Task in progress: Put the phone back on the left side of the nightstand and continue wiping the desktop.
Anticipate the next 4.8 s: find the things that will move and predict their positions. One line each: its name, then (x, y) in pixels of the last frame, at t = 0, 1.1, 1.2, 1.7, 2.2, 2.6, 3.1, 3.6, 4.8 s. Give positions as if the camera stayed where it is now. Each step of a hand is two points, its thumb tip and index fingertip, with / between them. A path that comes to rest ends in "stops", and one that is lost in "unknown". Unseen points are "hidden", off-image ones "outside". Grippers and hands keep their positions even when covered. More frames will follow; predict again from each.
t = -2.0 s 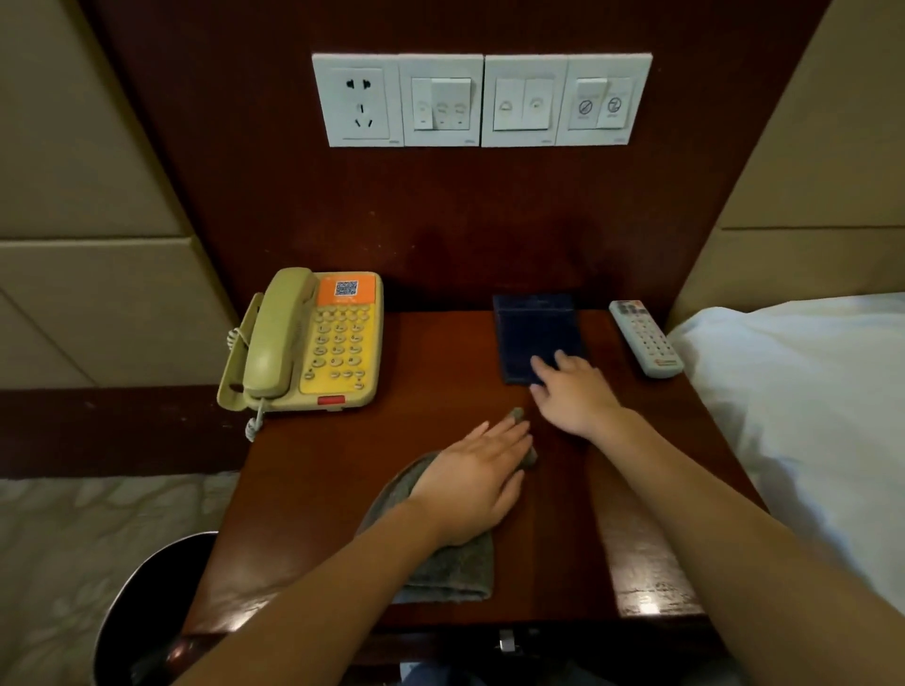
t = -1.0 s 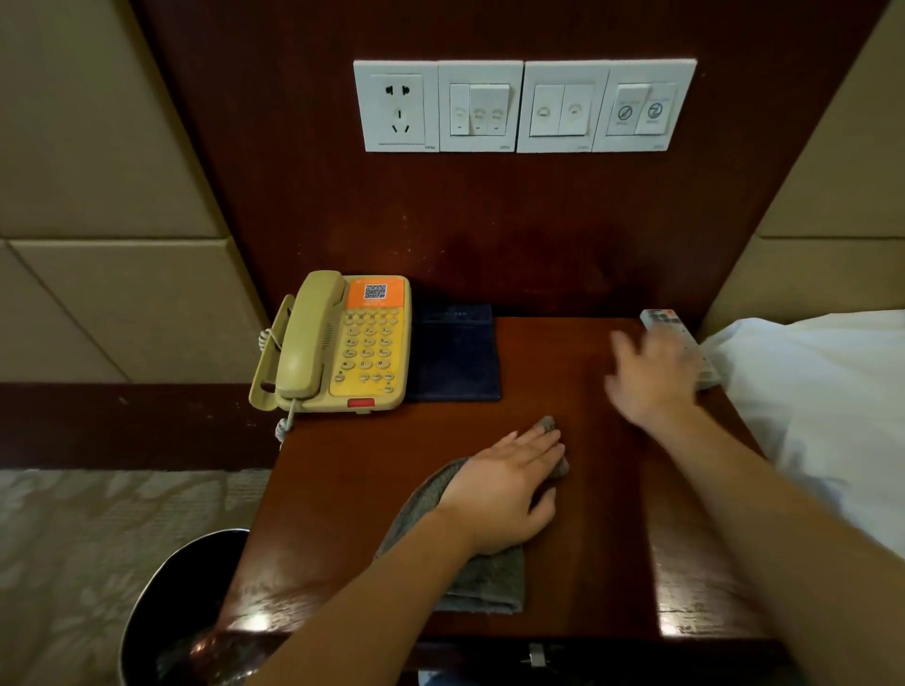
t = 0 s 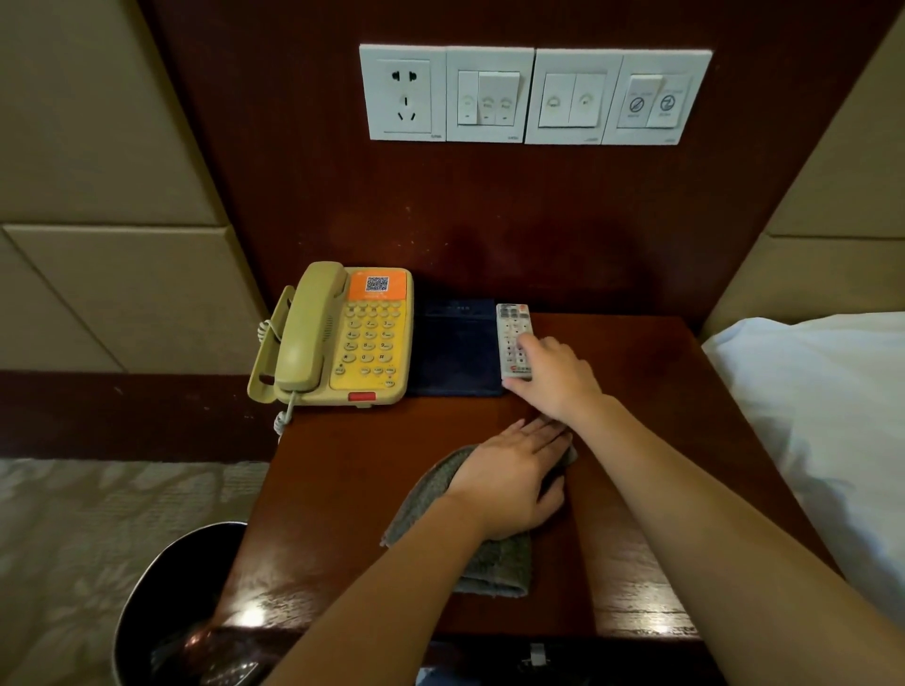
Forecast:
gray cleaning cloth: (478, 512) (660, 574) (694, 596) (856, 622) outside outside outside outside (817, 589)
left hand: (563, 472)/(571, 423) (599, 563)/(602, 501) (621, 580)/(621, 535) (773, 493)/(763, 491) (893, 465)/(865, 418) outside outside outside (710, 424)/(692, 460)
right hand: (504, 375)/(516, 339) (748, 501)/(740, 488) (793, 542)/(778, 523) (895, 493)/(886, 452) outside outside outside outside (899, 492)/(871, 469)

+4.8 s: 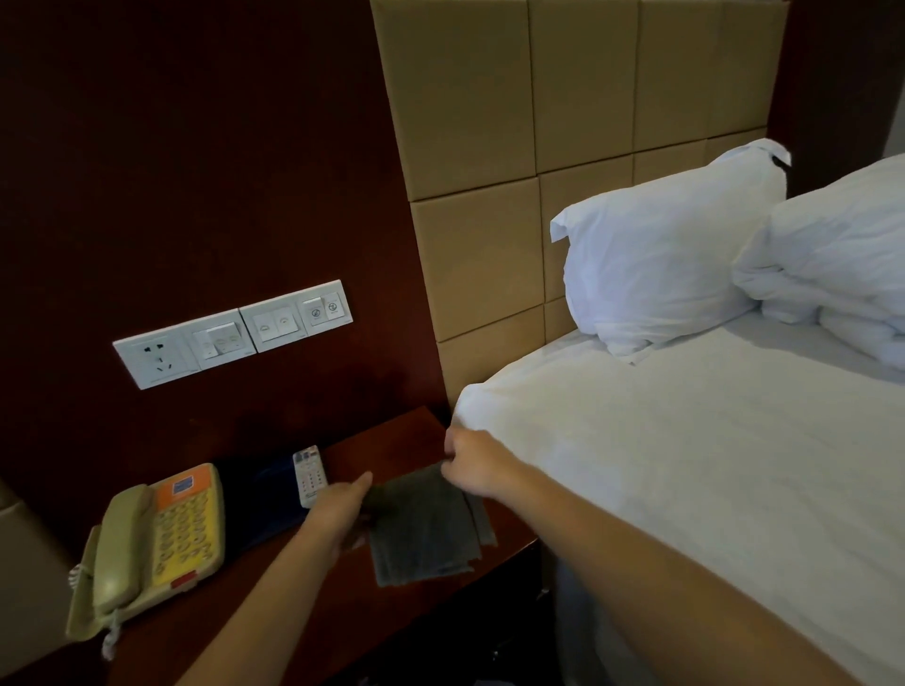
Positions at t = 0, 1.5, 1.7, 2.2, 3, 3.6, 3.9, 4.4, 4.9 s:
gray cleaning cloth: (423, 523) (436, 455) (423, 431) (416, 428) (414, 567) (401, 543) (394, 493) (393, 429) (419, 457)
left hand: (370, 472)/(374, 495) (432, 451)/(425, 432) (420, 426)/(414, 411) (411, 424)/(401, 411) (410, 568)/(392, 536) (396, 541)/(378, 513) (388, 489)/(373, 470) (387, 428)/(376, 416) (416, 454)/(402, 437)
right hand: (440, 462)/(442, 456) (437, 452)/(444, 429) (424, 429)/(432, 412) (416, 425)/(420, 408) (415, 570)/(418, 529) (402, 541)/(404, 509) (395, 491)/(397, 466) (394, 425)/(396, 410) (421, 454)/(424, 435)

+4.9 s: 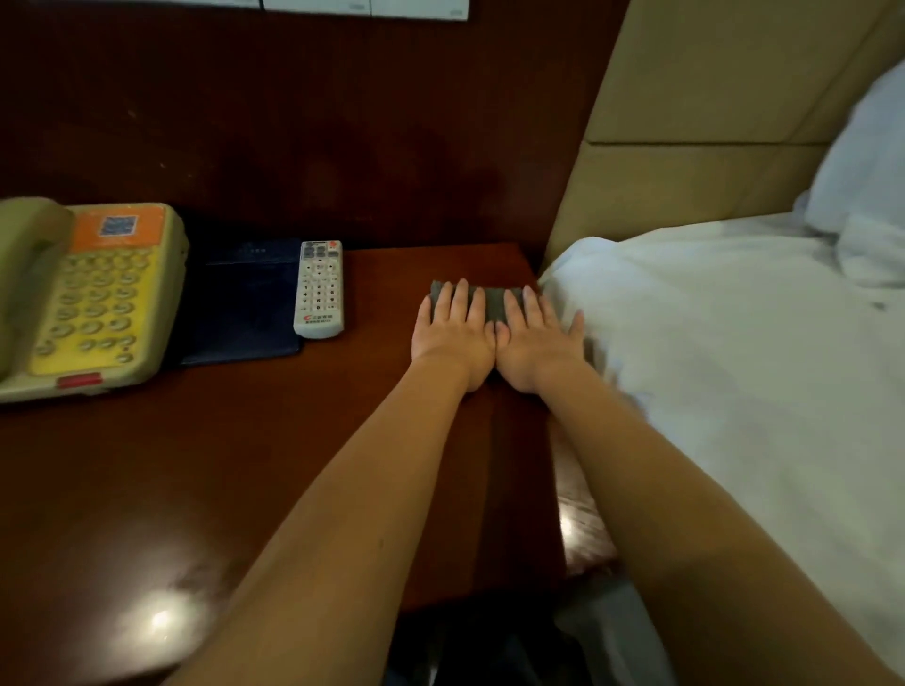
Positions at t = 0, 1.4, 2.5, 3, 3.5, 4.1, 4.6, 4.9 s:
gray cleaning cloth: (492, 321) (538, 333) (580, 428) (502, 507) (23, 553) (109, 505) (548, 391) (558, 382)
left hand: (491, 318)/(476, 281) (529, 338)/(529, 292) (580, 439)/(576, 377) (493, 562)/(495, 462) outside (98, 560)/(59, 458) (542, 402)/(531, 341) (538, 407)/(539, 340)
right hand: (498, 319)/(509, 289) (551, 339)/(553, 297) (581, 442)/(588, 383) (500, 548)/(515, 454) (33, 572)/(21, 472) (121, 511)/(142, 432) (558, 398)/(572, 352) (571, 397)/(576, 341)

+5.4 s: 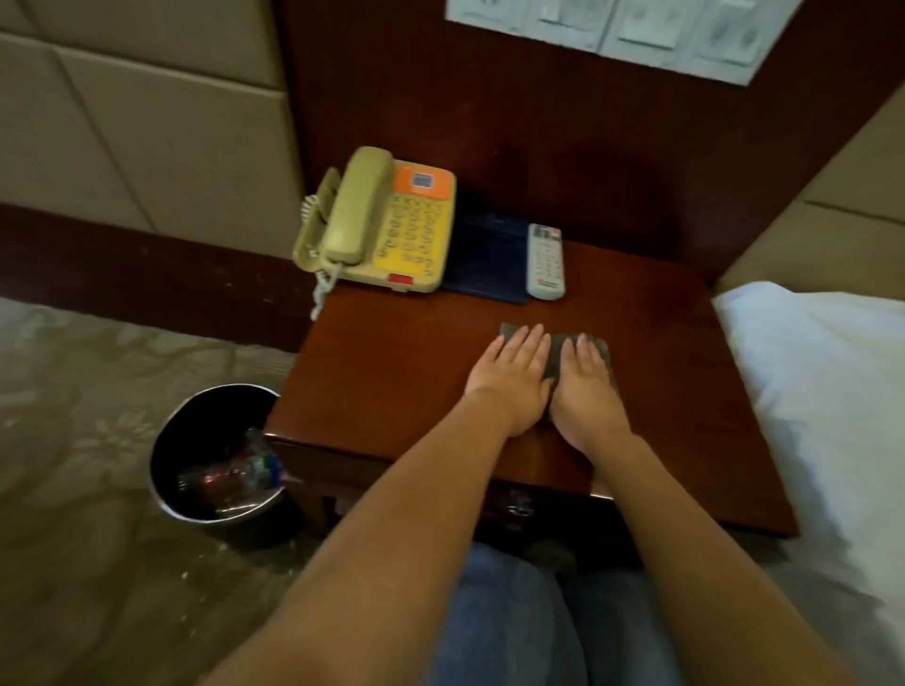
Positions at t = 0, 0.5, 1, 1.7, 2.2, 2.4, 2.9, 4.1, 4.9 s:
gray cleaning cloth: (553, 365) (342, 347) (530, 378) (700, 431) (455, 365) (330, 356) (268, 390) (555, 461) (735, 493)
left hand: (551, 369)/(546, 326) (331, 350)/(332, 303) (530, 375)/(527, 329) (702, 429)/(696, 384) (448, 367)/(444, 323) (313, 363)/(313, 324) (244, 404)/(251, 340) (547, 479)/(580, 432) (740, 518)/(783, 468)
right hand: (556, 374)/(571, 334) (327, 345)/(344, 309) (531, 384)/(539, 345) (700, 436)/(712, 398) (452, 371)/(461, 331) (319, 360)/(332, 317) (254, 397)/(269, 341) (557, 489)/(573, 420) (750, 519)/(771, 461)

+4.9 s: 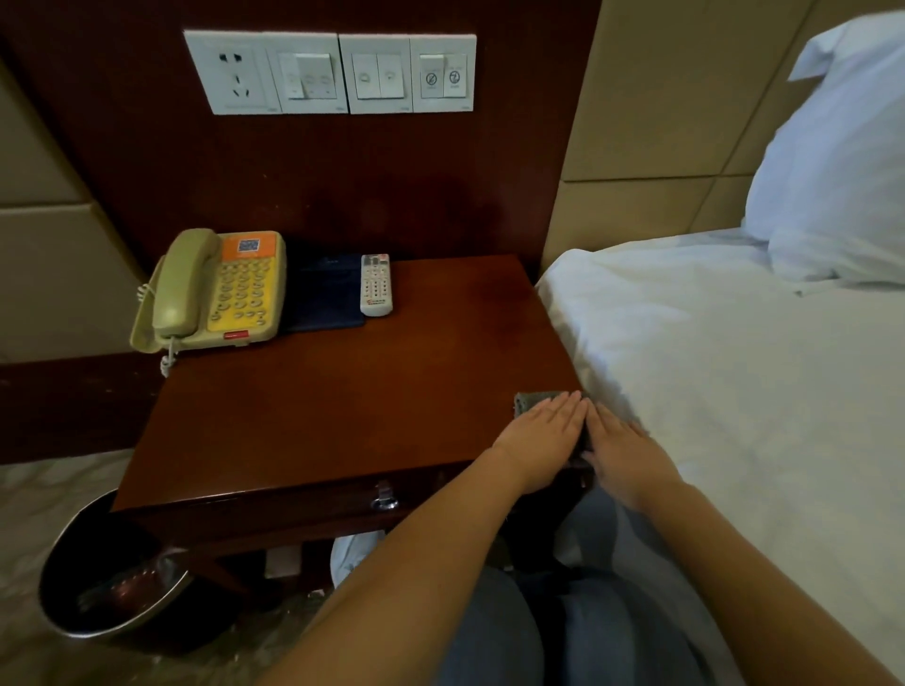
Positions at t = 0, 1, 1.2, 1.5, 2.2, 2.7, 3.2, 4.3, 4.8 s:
gray cleaning cloth: (561, 424) (204, 370) (236, 363) (275, 387) (205, 251) (200, 356) (288, 317) (118, 346) (103, 325)
left hand: (566, 443)/(586, 392) (200, 304)/(218, 322) (202, 322)/(220, 346) (229, 270)/(254, 272) (4, 119)/outside (113, 127)/(120, 113) (41, 262)/(66, 264) (61, 82)/(149, 141) outside/(39, 118)
right hand: (579, 442)/(584, 389) (230, 316)/(220, 350) (275, 276)/(267, 287) (253, 237)/(238, 253) (360, 65)/(337, 87) outside (382, 138)/(388, 138) (57, 89)/(55, 83) (139, 218)/(156, 208)

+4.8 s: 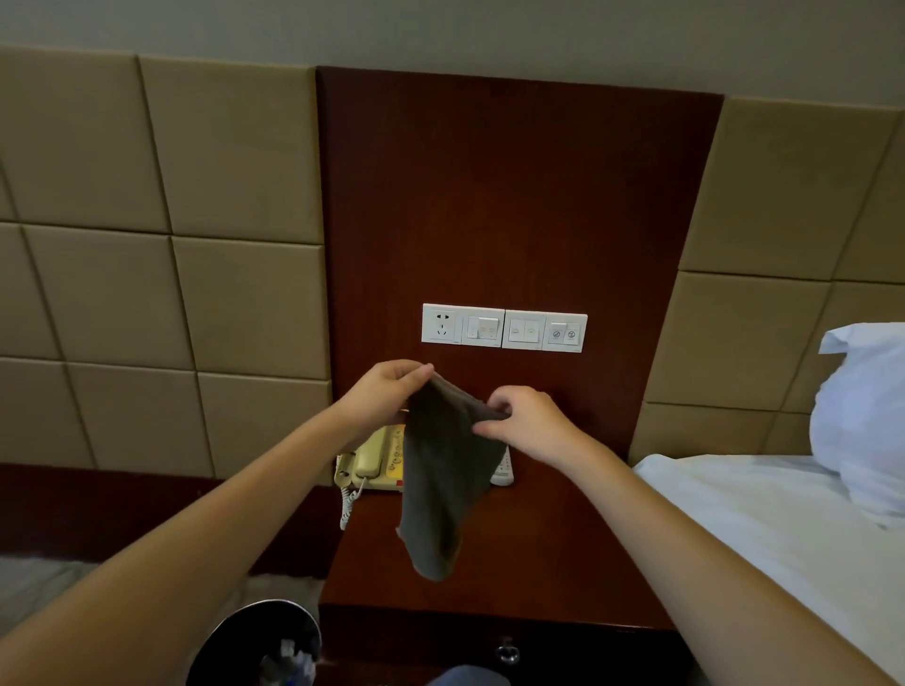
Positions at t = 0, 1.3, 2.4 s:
gray cleaning cloth: (444, 471) (368, 563) (368, 575)
left hand: (430, 368)/(445, 384) (336, 517)/(337, 543) (364, 544)/(359, 510)
right hand: (469, 425)/(478, 422) (398, 539)/(401, 531) (380, 559)/(384, 515)

